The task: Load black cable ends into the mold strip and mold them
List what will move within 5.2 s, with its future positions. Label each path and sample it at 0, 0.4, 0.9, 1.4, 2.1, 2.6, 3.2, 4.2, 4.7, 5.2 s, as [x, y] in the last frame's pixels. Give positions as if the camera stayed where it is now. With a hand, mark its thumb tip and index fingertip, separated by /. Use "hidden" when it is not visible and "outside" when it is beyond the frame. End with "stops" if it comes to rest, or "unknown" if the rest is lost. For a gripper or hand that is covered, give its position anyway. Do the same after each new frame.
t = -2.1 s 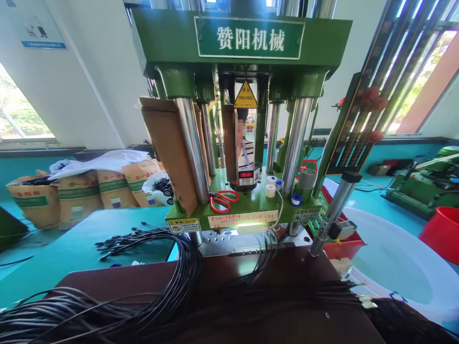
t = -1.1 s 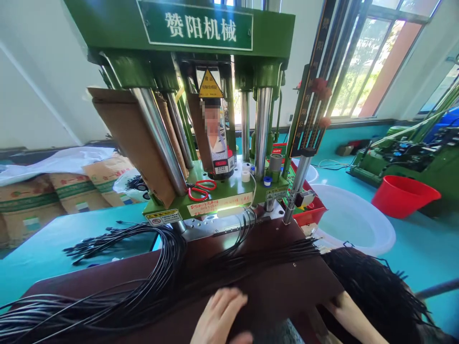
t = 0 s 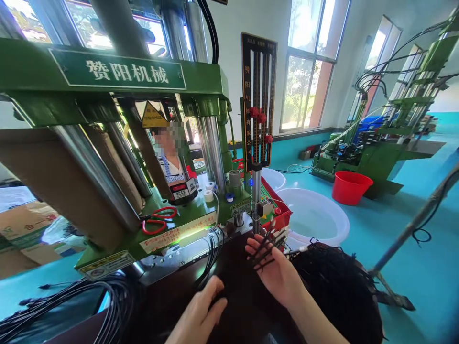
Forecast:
metal mold strip: hidden hidden hidden [237, 232] [255, 263] [256, 262] [257, 258] [255, 264] [251, 266] [253, 269]
bunch of black cables with metal plugs: [262, 252] [255, 290] [263, 293] [229, 277] [243, 284] [252, 283] [237, 278] [242, 282] [243, 282] [248, 288]
right hand: [272, 247]/[259, 238] [241, 307]/[228, 312] [241, 268]/[226, 278] [237, 240]/[228, 236] [259, 268]/[256, 278] [262, 267]/[253, 266] [263, 268]/[257, 257] [260, 272]/[254, 261] [257, 278]/[251, 266] [260, 277]/[252, 268]

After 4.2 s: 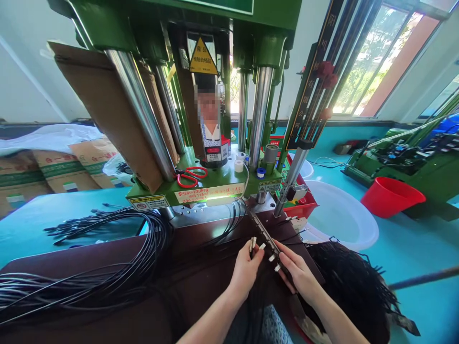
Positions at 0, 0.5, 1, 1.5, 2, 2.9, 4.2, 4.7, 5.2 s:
metal mold strip: [269, 242] [264, 242] [264, 245] [261, 245] [260, 247] [257, 248] [242, 275] [218, 266] [233, 257]
bunch of black cables with metal plugs: [258, 254] [259, 254] [262, 260] [260, 261] [260, 263] [257, 264] [248, 291] [226, 278] [238, 265]
left hand: [265, 246]/[259, 253] [266, 248]/[261, 257] [261, 245]/[258, 254] [249, 237]/[247, 247] [252, 241]/[247, 257] [242, 238]/[239, 252] unknown
right hand: [278, 252]/[271, 240] [275, 256]/[267, 243] [277, 256]/[268, 245] [276, 258]/[267, 246] [276, 259]/[266, 245] [276, 262]/[266, 249] [271, 282]/[255, 272] [250, 249]/[238, 248] [253, 221]/[246, 222]

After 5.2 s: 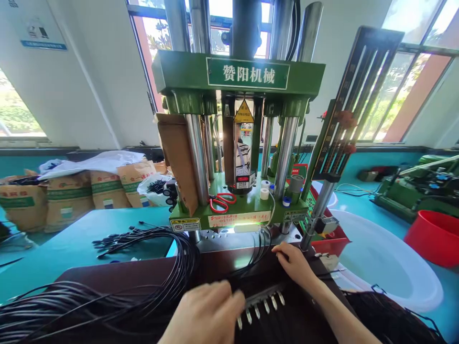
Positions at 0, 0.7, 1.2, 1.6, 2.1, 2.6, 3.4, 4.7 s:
bunch of black cables with molded ends: [261, 248] [261, 248] [261, 248] [261, 248] [261, 248] [261, 248] [261, 248] [252, 235]
small blue cap: [287, 201] [287, 201] [287, 196] [268, 161] hidden hidden hidden [275, 168]
left hand: [227, 292]/[237, 291] [222, 269]/[226, 273] [220, 271]/[226, 275] [220, 272]/[227, 276] [222, 275]/[228, 278] [221, 276]/[227, 280] [228, 249]/[227, 246] [253, 224]/[255, 226]
right hand: [279, 254]/[272, 255] [288, 204]/[288, 202] [290, 199]/[291, 198] [266, 177]/[267, 179] [268, 181]/[268, 180] [260, 179]/[264, 178] [285, 259]/[276, 255] [244, 210]/[243, 208]

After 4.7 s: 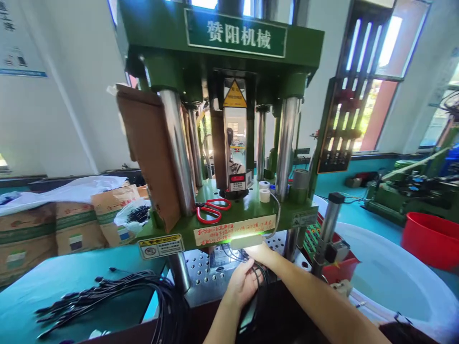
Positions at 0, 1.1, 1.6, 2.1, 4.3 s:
bunch of black cables with molded ends: [255, 272] [258, 271] [260, 266] [267, 278] [154, 319]
metal mold strip: [244, 250] [255, 250] [255, 249] [255, 249] [253, 291]
left hand: [254, 257]/[256, 258] [254, 258]/[253, 250] [252, 251]/[253, 245] [261, 256]/[267, 256] [167, 300]/[146, 337]
right hand: [242, 240]/[240, 237] [263, 246]/[259, 240] unknown

